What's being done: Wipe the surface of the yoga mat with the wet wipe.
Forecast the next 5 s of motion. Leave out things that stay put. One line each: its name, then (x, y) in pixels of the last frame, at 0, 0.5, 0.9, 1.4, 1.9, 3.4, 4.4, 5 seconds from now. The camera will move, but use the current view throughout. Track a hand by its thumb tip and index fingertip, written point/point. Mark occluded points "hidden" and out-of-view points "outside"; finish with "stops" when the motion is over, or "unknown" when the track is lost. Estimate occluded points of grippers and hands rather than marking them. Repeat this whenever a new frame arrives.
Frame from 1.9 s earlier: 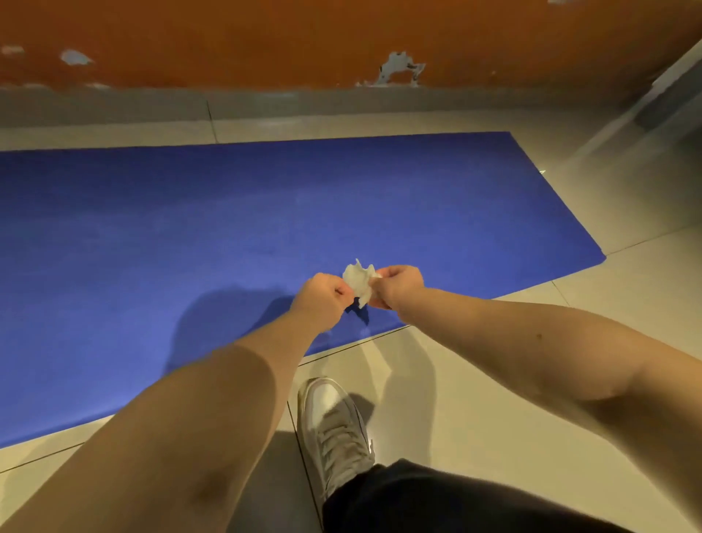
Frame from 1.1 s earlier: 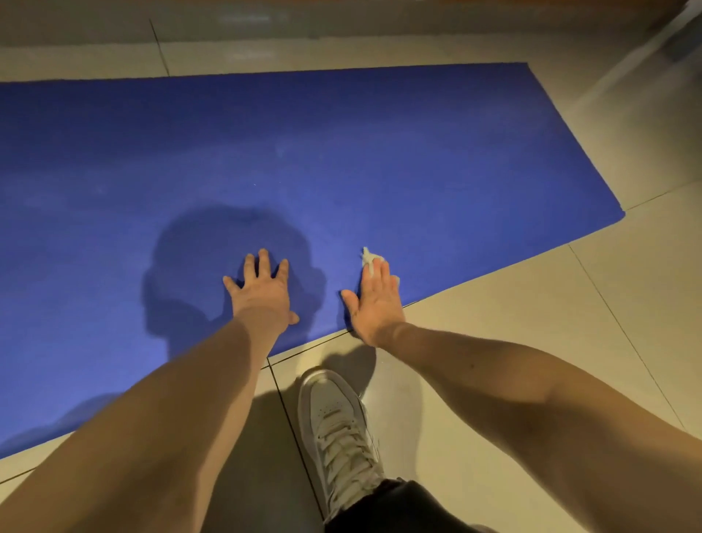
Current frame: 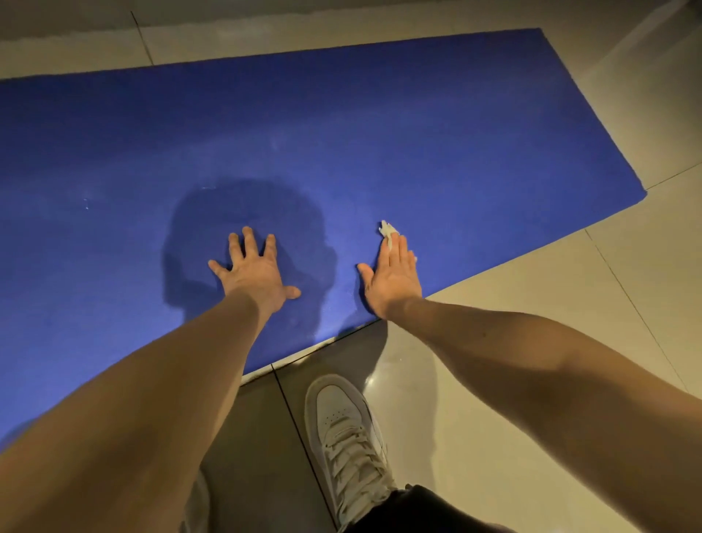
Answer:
white wet wipe: (389, 234) (360, 221) (319, 226) (311, 212) (317, 179) (313, 118) (302, 102) (291, 78)
left hand: (298, 290)/(268, 233) (298, 290)/(268, 232) (282, 247)/(252, 202) (284, 249)/(250, 202) (263, 226)/(226, 187) (241, 175)/(197, 134) (231, 163)/(179, 120) (232, 163)/(182, 120)
right hand: (363, 263)/(386, 237) (342, 254)/(355, 219) (304, 265)/(311, 224) (296, 253)/(304, 211) (295, 217)/(308, 179) (298, 149)/(307, 115) (282, 123)/(302, 101) (269, 97)/(291, 78)

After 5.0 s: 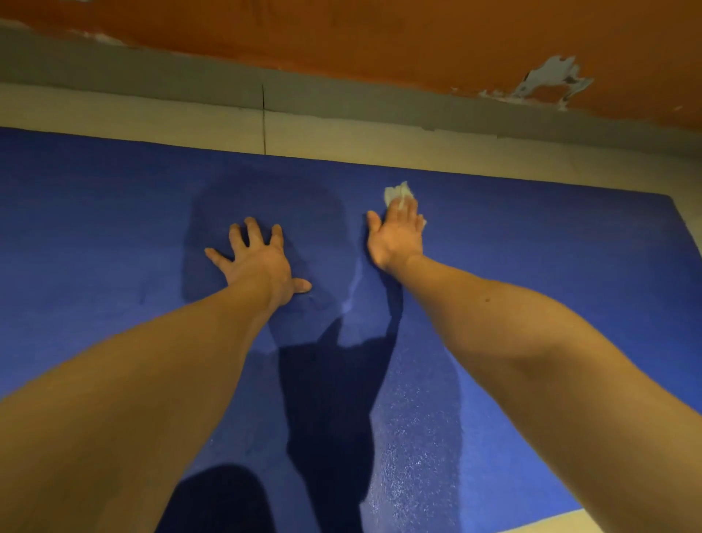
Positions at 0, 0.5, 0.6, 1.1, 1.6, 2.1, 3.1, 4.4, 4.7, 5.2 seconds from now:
white wet wipe: (400, 200) (401, 179) (389, 173) (408, 169) (351, 176) (327, 214) (387, 278) (397, 347) (354, 373) (366, 398)
left hand: (312, 282)/(275, 222) (311, 281)/(274, 220) (311, 281)/(276, 220) (310, 280)/(275, 219) (312, 280)/(276, 221) (312, 280)/(274, 222) (280, 363)/(249, 309) (289, 414)/(259, 360) (301, 441)/(262, 373) (307, 464)/(267, 394)
right hand: (372, 215)/(400, 197) (380, 192)/(406, 176) (367, 185)/(392, 170) (385, 182)/(412, 170) (336, 203)/(351, 167) (310, 248)/(321, 205) (354, 304)/(384, 268) (347, 386)/(387, 348) (322, 436)/(338, 376) (318, 462)/(353, 400)

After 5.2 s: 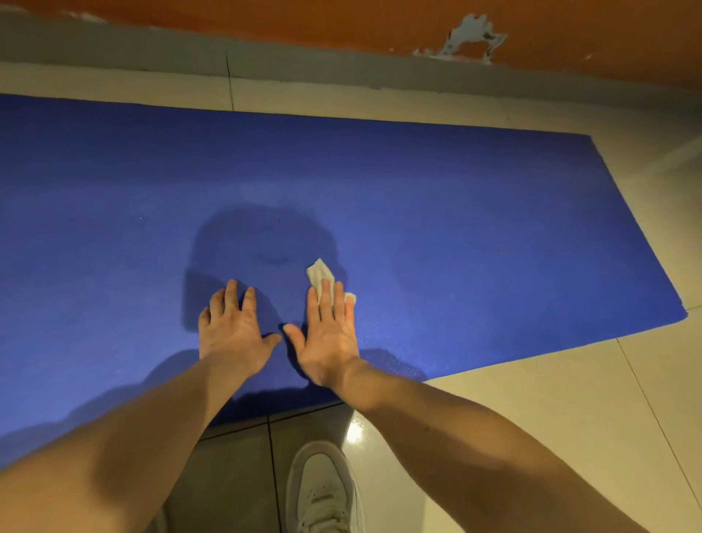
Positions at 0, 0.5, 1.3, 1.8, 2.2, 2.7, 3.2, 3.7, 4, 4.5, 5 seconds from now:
white wet wipe: (325, 280) (371, 286) (323, 328) (392, 333) (360, 354) (301, 373) (343, 336) (350, 300) (276, 318) (303, 280) (321, 246)
left hand: (282, 328)/(248, 281) (278, 344)/(249, 291) (280, 370)/(249, 312) (274, 375)/(245, 324) (261, 389)/(241, 336) (253, 388)/(237, 338) (249, 390)/(215, 331) (239, 369)/(209, 306) (240, 367)/(212, 308) (240, 346)/(205, 278) (239, 341)/(207, 281)
right hand: (290, 323)/(317, 287) (336, 316)/(366, 288) (302, 380)/(319, 335) (361, 372)/(383, 340) (346, 407)/(353, 359) (264, 421)/(299, 377) (303, 376)/(336, 343) (325, 342)/(350, 307) (257, 381)/(276, 339) (273, 329)/(299, 293) (286, 280)/(315, 243)

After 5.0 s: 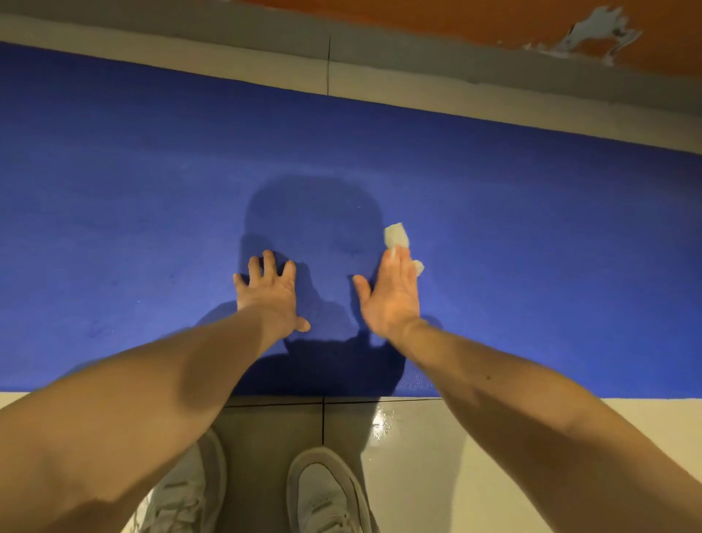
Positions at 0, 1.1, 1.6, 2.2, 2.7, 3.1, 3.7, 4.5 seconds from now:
white wet wipe: (399, 243) (387, 192) (399, 179) (333, 256) (331, 313) (334, 322) (318, 354) (383, 347)
left hand: (308, 322)/(286, 259) (306, 289)/(285, 220) (306, 289)/(284, 220) (306, 276)/(293, 258) (321, 308)/(312, 289) (310, 318)/(308, 294) (295, 338)/(312, 319) (290, 368)/(282, 305)
right hand: (359, 271)/(392, 239) (351, 218)/(383, 192) (371, 203)/(396, 182) (342, 272)/(340, 253) (335, 308)/(332, 304) (352, 315)/(361, 308) (332, 334)/(326, 323) (385, 369)/(381, 346)

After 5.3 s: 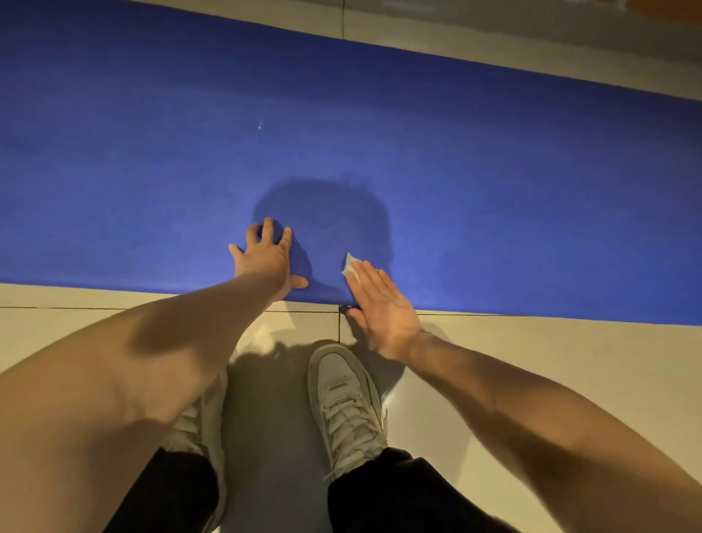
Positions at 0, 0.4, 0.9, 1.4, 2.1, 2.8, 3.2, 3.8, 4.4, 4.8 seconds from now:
white wet wipe: (354, 268) (360, 272) (382, 296) (314, 281) (331, 251) (345, 228) (337, 214) (351, 191) (354, 173) (330, 199)
left hand: (307, 280)/(286, 225) (306, 279)/(286, 225) (304, 283)/(287, 226) (287, 274)/(287, 223) (289, 275)/(281, 216) (289, 275)/(283, 216) (285, 235)/(269, 201) (286, 225)/(280, 166) (285, 225)/(280, 167) (297, 199)/(288, 162)
right hand: (353, 305)/(353, 270) (358, 312)/(359, 275) (408, 322)/(385, 297) (337, 314)/(314, 281) (332, 288)/(329, 256) (341, 265)/(343, 232) (319, 247)/(333, 216) (326, 220)/(347, 187) (324, 199)/(351, 170) (337, 199)/(331, 189)

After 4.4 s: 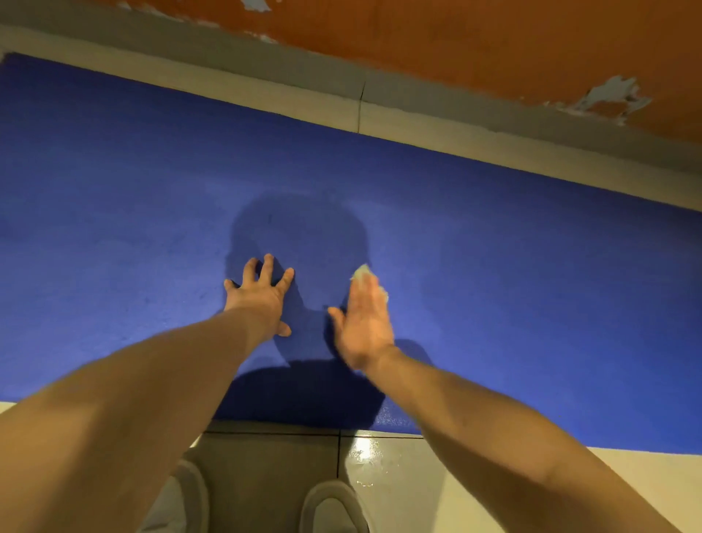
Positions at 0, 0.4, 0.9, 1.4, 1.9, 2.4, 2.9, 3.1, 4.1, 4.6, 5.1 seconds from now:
white wet wipe: (365, 279) (340, 313) (349, 361) (374, 249) (360, 285) (375, 272) (350, 271) (404, 250) (357, 236) (344, 225) (352, 204)
left hand: (287, 331)/(288, 265) (305, 314)/(297, 268) (336, 358)/(326, 359) (350, 246)/(342, 238) (332, 289)/(338, 279) (296, 292)/(300, 249) (295, 300)/(307, 235) (295, 299)/(308, 235) (308, 245)/(299, 200) (314, 243)/(300, 182) (313, 243)/(302, 183)
right hand: (332, 306)/(361, 274) (347, 315)/(341, 301) (359, 357)/(368, 346) (383, 240)/(353, 266) (364, 284)/(362, 282) (376, 293)/(370, 292) (327, 298)/(345, 269) (377, 265)/(402, 248) (340, 262)/(358, 229) (321, 251)/(338, 223) (328, 225)/(353, 198)

